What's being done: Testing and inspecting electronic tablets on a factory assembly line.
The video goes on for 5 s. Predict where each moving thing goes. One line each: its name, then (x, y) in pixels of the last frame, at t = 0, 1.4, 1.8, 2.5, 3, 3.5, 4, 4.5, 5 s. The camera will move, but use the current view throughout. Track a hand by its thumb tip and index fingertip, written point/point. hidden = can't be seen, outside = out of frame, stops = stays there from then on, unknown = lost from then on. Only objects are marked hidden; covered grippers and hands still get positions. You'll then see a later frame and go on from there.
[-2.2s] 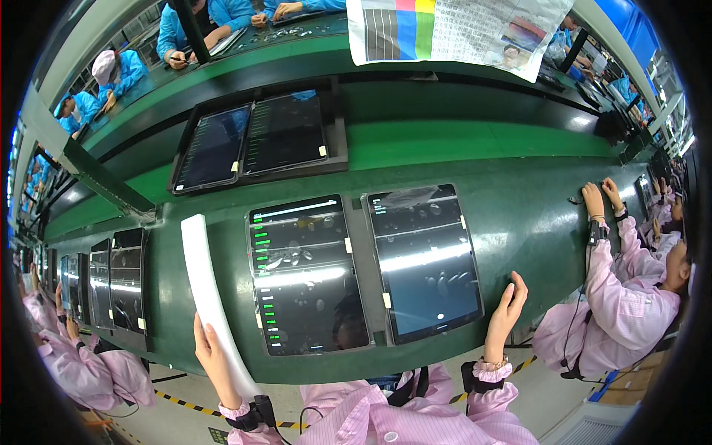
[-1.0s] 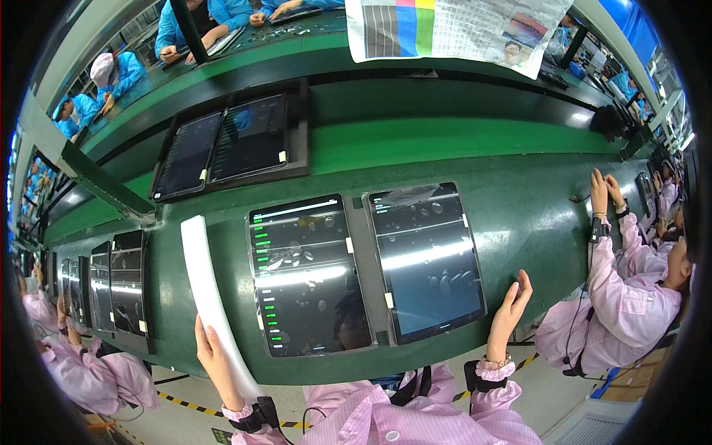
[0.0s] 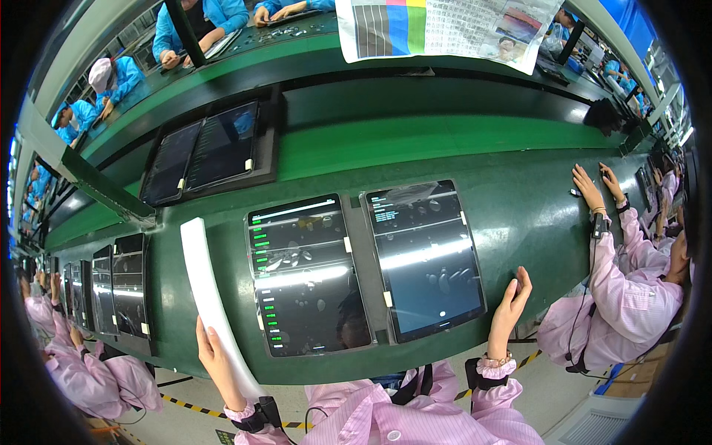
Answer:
white foam strip: (208, 308) (233, 292) (228, 295) (231, 301) (249, 295) (298, 276) (314, 266) (316, 260) (316, 260)
black tray with two tablets: (365, 268) (383, 263) (386, 160) (230, 101) stops
left hand: (208, 332)/(202, 320) (279, 358)/(253, 313) (284, 256)/(270, 208) (252, 261)/(233, 232) (277, 287)/(244, 255) (317, 251)/(280, 216) (325, 246)/(289, 205) (302, 244)/(300, 220) (291, 241)/(291, 228)

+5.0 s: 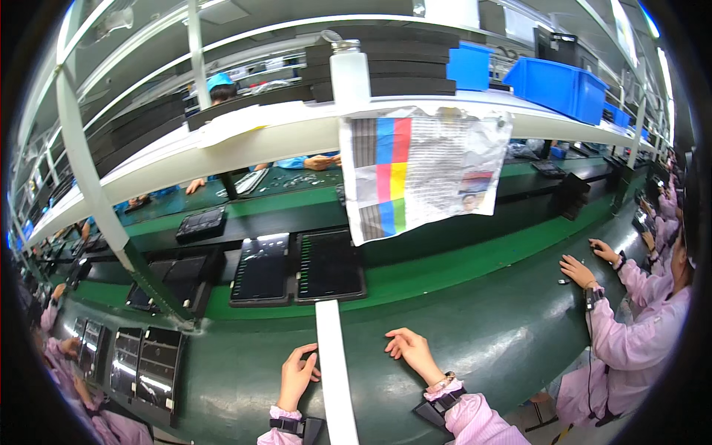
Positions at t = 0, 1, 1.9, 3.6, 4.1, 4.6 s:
right hand: (399, 341)/(388, 338) (392, 348)/(384, 340) (412, 330)/(404, 333) stops

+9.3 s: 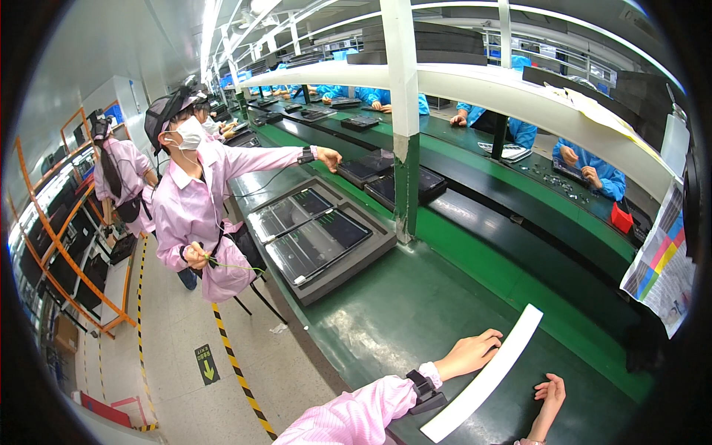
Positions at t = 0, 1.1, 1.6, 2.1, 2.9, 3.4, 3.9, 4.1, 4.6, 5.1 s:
right hand: (556, 382)/(549, 380) (555, 382)/(550, 379) (555, 383)/(549, 380) (555, 383)/(549, 380) (555, 383)/(549, 380) (555, 383)/(549, 377) (555, 385)/(550, 378) (555, 385)/(550, 378) (542, 391)/(541, 380) (540, 380)/(535, 373)

